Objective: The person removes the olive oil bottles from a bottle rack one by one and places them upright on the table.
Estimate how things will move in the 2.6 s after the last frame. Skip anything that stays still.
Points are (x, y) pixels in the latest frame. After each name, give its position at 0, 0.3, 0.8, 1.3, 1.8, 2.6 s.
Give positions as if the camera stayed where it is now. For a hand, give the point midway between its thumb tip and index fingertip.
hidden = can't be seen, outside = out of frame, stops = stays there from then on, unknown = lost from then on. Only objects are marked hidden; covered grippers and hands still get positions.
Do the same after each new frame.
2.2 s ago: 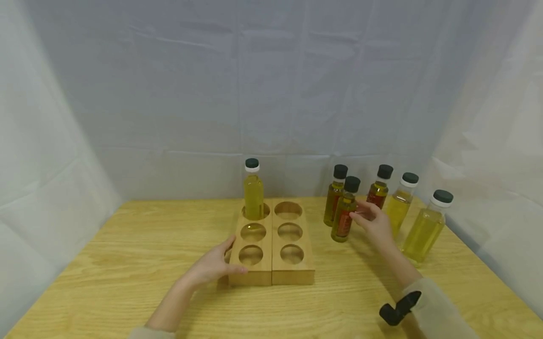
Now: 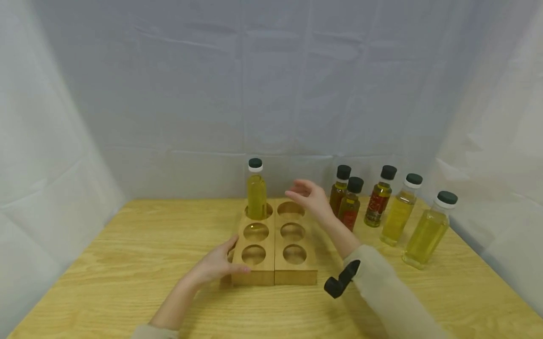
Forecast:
pale yellow olive oil bottle: (256, 192) (256, 192) (256, 192) (256, 192) (257, 194) (272, 176)
right hand: (283, 187) (271, 185) (257, 181) (249, 182) (250, 188) (265, 169)

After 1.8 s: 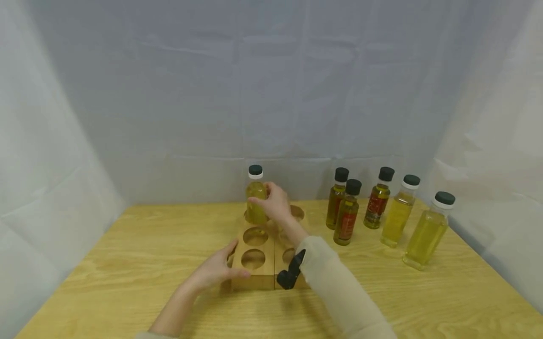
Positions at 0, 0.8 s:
pale yellow olive oil bottle: (256, 198) (271, 179)
right hand: (249, 192) (263, 173)

